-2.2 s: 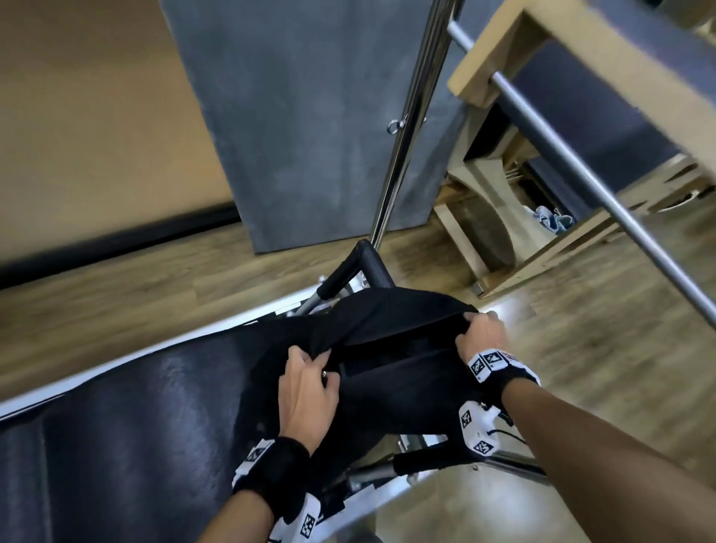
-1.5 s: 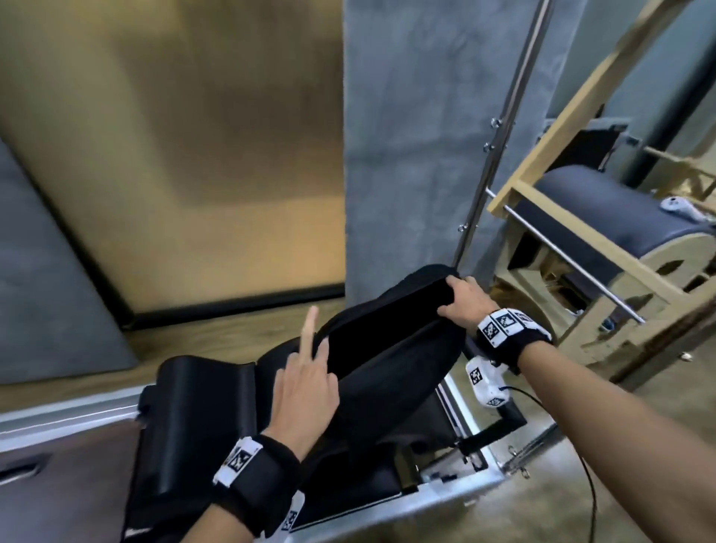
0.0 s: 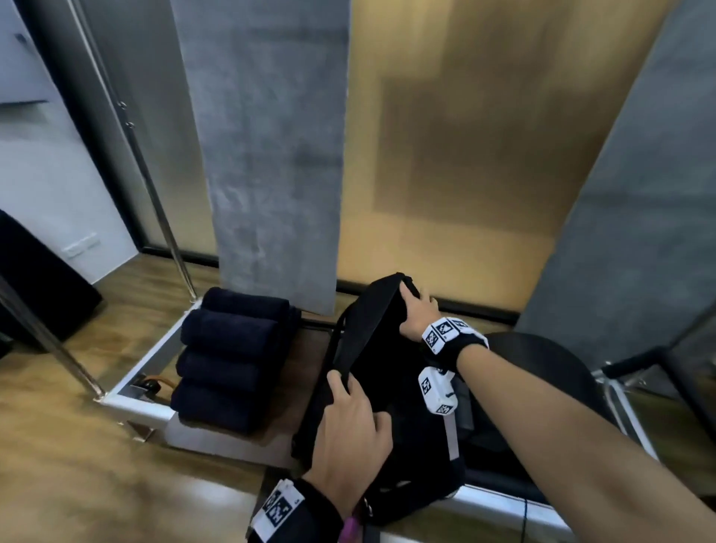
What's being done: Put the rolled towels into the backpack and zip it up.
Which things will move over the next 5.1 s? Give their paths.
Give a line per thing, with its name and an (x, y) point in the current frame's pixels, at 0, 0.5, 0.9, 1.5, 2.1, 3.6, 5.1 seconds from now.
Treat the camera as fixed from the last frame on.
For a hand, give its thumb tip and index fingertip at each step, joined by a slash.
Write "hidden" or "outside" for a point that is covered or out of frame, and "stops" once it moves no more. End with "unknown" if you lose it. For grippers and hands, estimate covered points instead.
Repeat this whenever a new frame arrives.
black backpack: (386, 397) (386, 402) (385, 399) (359, 395) (349, 378) (355, 390) (331, 389)
rolled navy towel: (229, 333) (229, 333) (229, 333) (229, 333) (220, 332) (378, 343) hidden
left hand: (374, 408)/(357, 384) (369, 350)/(361, 347) (327, 351)/(337, 312) (351, 343)/(349, 312) (209, 338)/(219, 351) (343, 358)/(343, 330) (297, 305)/(290, 297)
right hand: (408, 326)/(400, 285) (409, 332)/(404, 308) (435, 347)/(426, 313) (374, 314)/(371, 287) (238, 351)/(243, 316) (366, 321)/(371, 316) (340, 265)/(338, 276)

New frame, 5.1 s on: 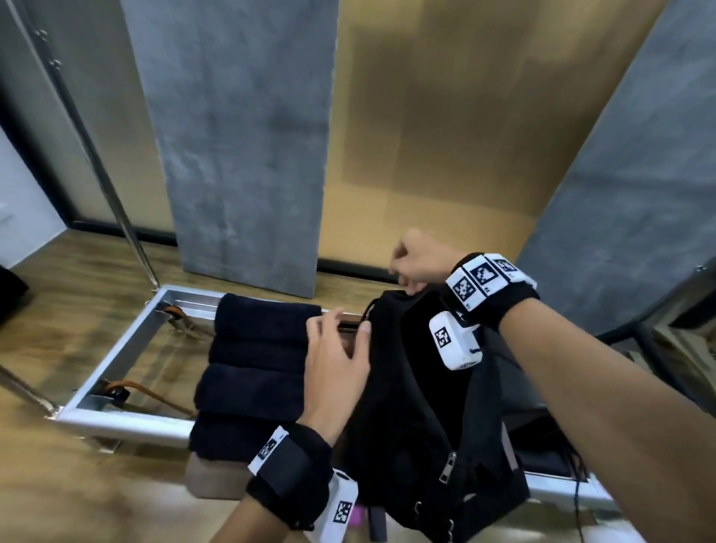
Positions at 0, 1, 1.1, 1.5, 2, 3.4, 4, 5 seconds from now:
black backpack: (425, 414) (425, 414) (425, 414) (427, 429) (428, 425) (432, 425) (391, 427) (391, 427)
rolled navy towel: (266, 319) (298, 278) (327, 278) (449, 321) (433, 324) hidden hidden hidden
rolled navy towel: (251, 392) (251, 392) (251, 392) (251, 392) (251, 392) (251, 392) (248, 391) (377, 309)
left hand: (360, 323)/(342, 311) (300, 267)/(325, 273) (321, 265)/(348, 270) (426, 331)/(410, 315) (400, 383)/(409, 333) (409, 342)/(397, 328) (238, 400)/(249, 420) (381, 276)/(389, 292)
right hand: (397, 268)/(393, 281) (311, 283)/(322, 280) (327, 285)/(336, 275) (444, 312)/(454, 331) (431, 324)/(448, 331) (423, 301)/(428, 304) (263, 420)/(274, 378) (378, 305)/(370, 317)

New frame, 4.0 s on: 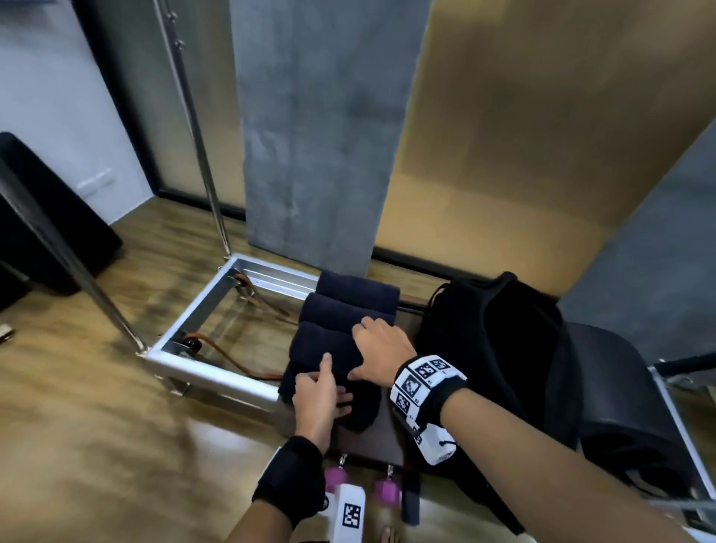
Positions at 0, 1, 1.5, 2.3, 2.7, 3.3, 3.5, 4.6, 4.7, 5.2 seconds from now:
black backpack: (498, 375) (498, 375) (511, 400) (527, 387) (523, 380) (533, 376) (533, 376) (536, 367) stops
rolled navy towel: (333, 350) (475, 288) (526, 345) hidden hidden hidden hidden hidden hidden hidden
left hand: (328, 356)/(334, 376) (496, 253)/(488, 274) (489, 344)/(488, 328) (481, 344)/(508, 293) (483, 351)/(502, 297) (486, 350)/(499, 295) (486, 349)/(498, 294) (479, 353)/(495, 298) (478, 353)/(494, 299) (470, 356)/(489, 304)
right hand: (350, 377)/(360, 342) (490, 281)/(474, 292) (525, 320)/(536, 344) (533, 353)/(541, 361) (508, 340)/(512, 341) (517, 334)/(521, 346) (510, 327)/(502, 335) (532, 318)/(548, 335) (537, 322)/(554, 336) (527, 318)/(535, 334)

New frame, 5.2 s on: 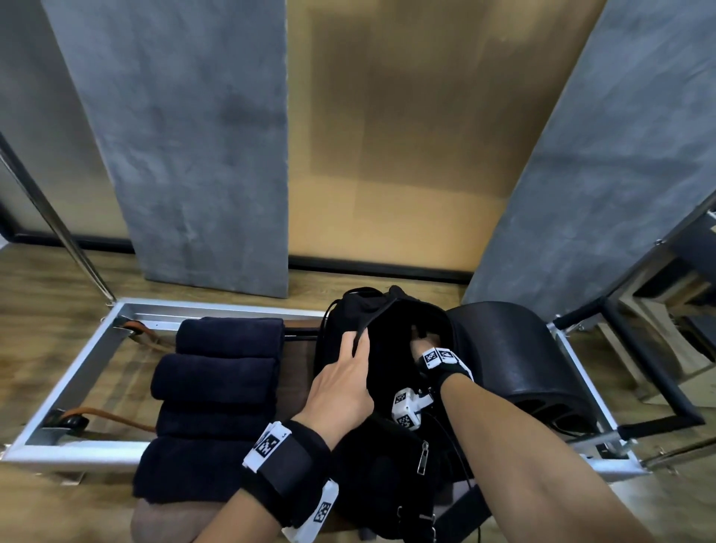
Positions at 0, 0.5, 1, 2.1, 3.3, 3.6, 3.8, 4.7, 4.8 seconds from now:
black backpack: (386, 420) (380, 450) (280, 510) (280, 510) (401, 434) (403, 427) (402, 438) (337, 400) (337, 400)
rolled navy towel: (215, 378) (215, 378) (212, 378) (279, 326) hidden hidden hidden hidden hidden
left hand: (352, 392)/(366, 328) (367, 391)/(377, 351) (191, 409)/(200, 408) (263, 320)/(271, 306) (372, 417)/(380, 413) (379, 427)/(376, 420) (393, 431)/(393, 408) (217, 390)/(214, 381) (216, 361)/(221, 363)
right hand: (417, 324)/(430, 337) (400, 297)/(400, 304) (213, 381)/(229, 357) (272, 339)/(293, 292) (415, 396)/(403, 383) (413, 394)/(410, 377) (410, 395)/(410, 365) (240, 362)/(249, 332) (222, 362)/(239, 343)

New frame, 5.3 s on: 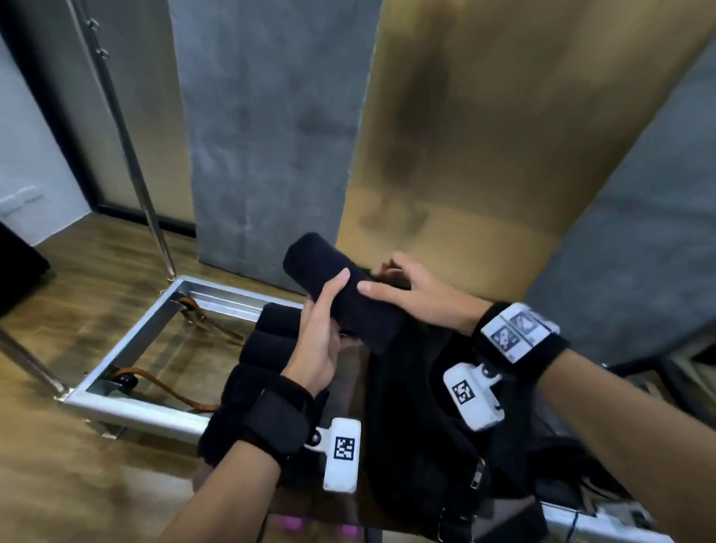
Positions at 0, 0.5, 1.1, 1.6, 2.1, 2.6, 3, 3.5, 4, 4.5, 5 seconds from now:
black backpack: (442, 414) (442, 414) (468, 445) (469, 439) (463, 449) (467, 445) (461, 444) (434, 422) (434, 422) (434, 422) (477, 452)
rolled navy towel: (343, 291) (468, 331) (451, 398) hidden hidden hidden hidden hidden hidden hidden hidden
rolled navy towel: (241, 446) (241, 446) (241, 446) (241, 446) (241, 446) (241, 446) (241, 446) (241, 446) (247, 460) (290, 409) (542, 382)
left hand: (347, 274)/(351, 279) (503, 361)/(465, 325) (425, 400)/(421, 390) (426, 390)/(434, 391) (458, 436)/(463, 426) (445, 436)/(453, 429) (463, 444)/(469, 422) (268, 414)/(274, 447) (255, 436)/(242, 462) (306, 371)/(302, 366) (485, 368)/(465, 341)
right hand: (359, 289)/(368, 281) (490, 363)/(467, 321) (487, 443)/(458, 412) (480, 437)/(476, 427) (482, 444)/(468, 424) (476, 436)/(474, 430) (478, 451)/(474, 426) (321, 402)/(324, 400) (260, 480)/(284, 457) (295, 414)/(308, 373) (545, 366)/(533, 384)

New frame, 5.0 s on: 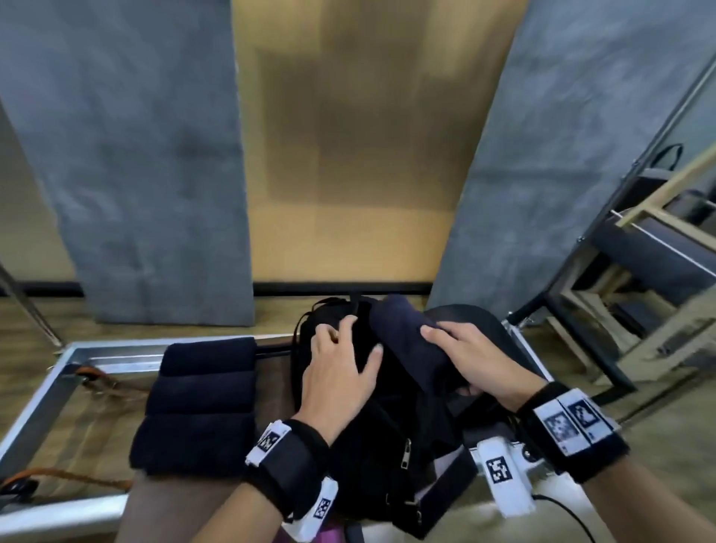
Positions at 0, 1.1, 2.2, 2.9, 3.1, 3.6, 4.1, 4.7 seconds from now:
black backpack: (380, 420) (390, 382) (333, 427) (333, 427) (333, 427) (378, 412) (387, 387) (380, 379)
rolled navy towel: (414, 341) (351, 334) hidden hidden hidden hidden hidden hidden
rolled navy towel: (194, 443) (194, 443) (197, 448) (242, 382) (315, 332) (400, 364) (382, 315) hidden
left hand: (377, 344)/(359, 325) (343, 368)/(345, 347) (193, 471)/(196, 479) (243, 370)/(245, 362) (321, 322)/(309, 318) (359, 362)/(353, 338) (356, 360)/(357, 308) (356, 375)/(364, 314)
right hand: (420, 327)/(417, 345) (340, 351)/(364, 333) (205, 477)/(224, 433) (235, 385)/(242, 363) (315, 338)/(307, 323) (409, 355)/(412, 380) (392, 338)/(404, 314) (375, 338)/(389, 323)

